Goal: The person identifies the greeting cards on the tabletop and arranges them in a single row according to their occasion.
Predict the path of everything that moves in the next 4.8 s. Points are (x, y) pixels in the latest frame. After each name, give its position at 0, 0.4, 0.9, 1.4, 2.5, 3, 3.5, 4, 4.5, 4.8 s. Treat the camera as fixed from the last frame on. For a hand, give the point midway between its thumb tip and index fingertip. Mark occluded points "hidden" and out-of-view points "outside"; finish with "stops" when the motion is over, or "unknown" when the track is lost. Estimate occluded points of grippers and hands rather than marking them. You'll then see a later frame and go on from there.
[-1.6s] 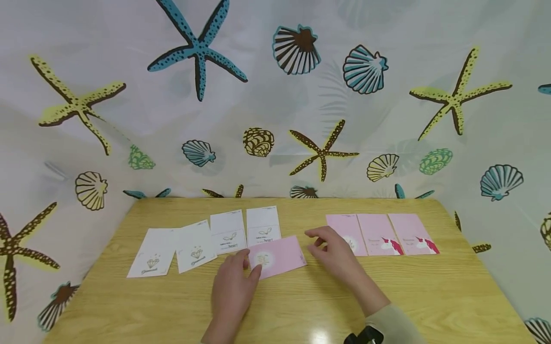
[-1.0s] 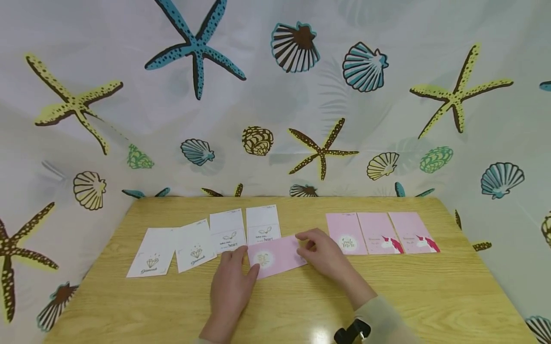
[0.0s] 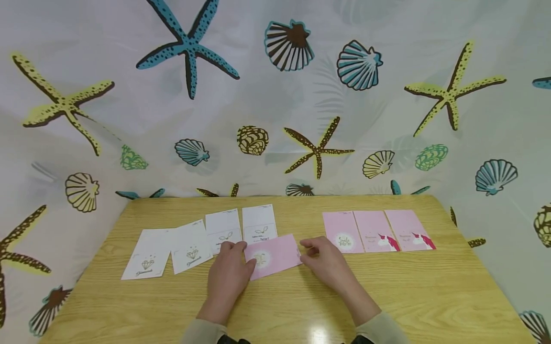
pink greeting card with white circle: (274, 257) (273, 257) (272, 258) (272, 262) (276, 238) (285, 229) (294, 226) (302, 224) (308, 224) (309, 227)
left hand: (238, 244) (238, 244) (238, 246) (236, 246) (239, 236) (249, 232) (260, 234) (271, 234) (277, 232) (279, 233)
right hand: (284, 243) (283, 243) (283, 244) (282, 245) (284, 242) (283, 240) (293, 235) (302, 232) (308, 230) (308, 235)

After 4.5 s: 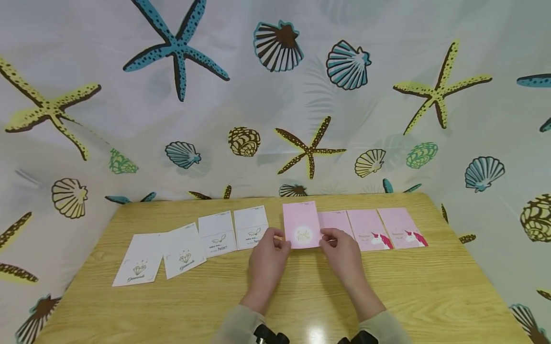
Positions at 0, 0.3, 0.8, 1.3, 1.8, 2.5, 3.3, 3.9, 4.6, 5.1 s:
left hand: (271, 233) (273, 234) (274, 235) (274, 237) (274, 238) (273, 240) (261, 236) (228, 233) (221, 229) (226, 233)
right hand: (302, 230) (302, 236) (301, 239) (301, 241) (300, 242) (299, 243) (302, 238) (286, 232) (260, 227) (253, 229)

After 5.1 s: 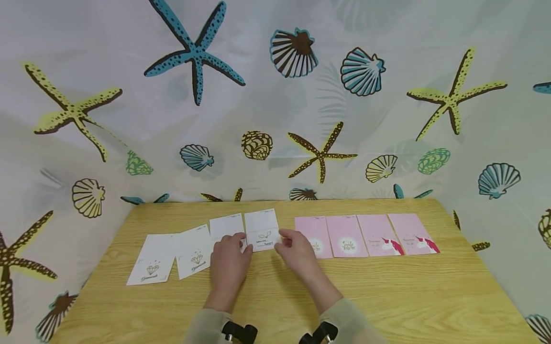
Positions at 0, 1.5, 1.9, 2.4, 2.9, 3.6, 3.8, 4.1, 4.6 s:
white greeting card with heart lettering: (263, 229) (263, 228) (263, 226) (266, 222) (276, 225) (279, 234) stops
left hand: (237, 235) (238, 237) (238, 237) (240, 231) (249, 233) (253, 238) stops
right hand: (264, 231) (263, 228) (263, 228) (269, 228) (280, 233) (281, 240) stops

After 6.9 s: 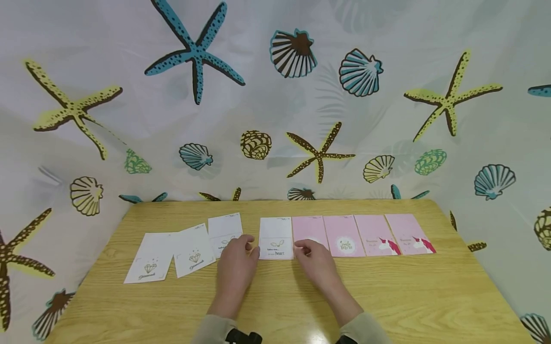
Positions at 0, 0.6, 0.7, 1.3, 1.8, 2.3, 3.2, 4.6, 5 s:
white greeting card with heart lettering: (226, 234) (226, 234) (226, 234) (226, 234) (225, 235) (225, 236) (224, 234) (244, 228) (244, 233)
left hand: (244, 237) (210, 236) (206, 234) (207, 238) (205, 241) (205, 242) (204, 242) (217, 233) (216, 237)
right hand: (279, 240) (258, 235) (254, 235) (233, 237) (225, 239) (223, 240) (225, 239) (248, 236) (246, 241)

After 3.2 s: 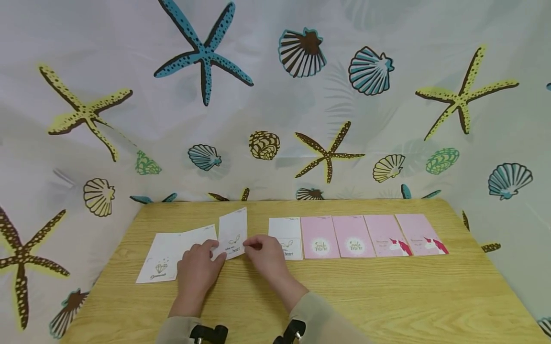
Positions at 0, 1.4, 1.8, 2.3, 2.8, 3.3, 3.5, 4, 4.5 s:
white greeting card with heart lettering: (232, 234) (253, 228) (252, 233) (250, 235) stops
left hand: (213, 241) (226, 233) (225, 237) (223, 239) (223, 241) (222, 243) (222, 243) (222, 243) (215, 240)
right hand: (234, 239) (256, 236) (255, 241) (252, 244) stops

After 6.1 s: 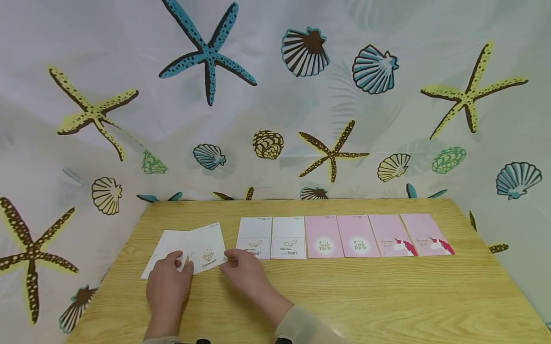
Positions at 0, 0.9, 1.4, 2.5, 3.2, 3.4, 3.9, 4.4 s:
white greeting card with gold diamond: (205, 248) (205, 248) (205, 247) (207, 243) (214, 233) stops
left hand: (181, 250) (183, 253) (184, 253) (181, 248) (189, 238) (191, 236) (194, 236) (195, 237)

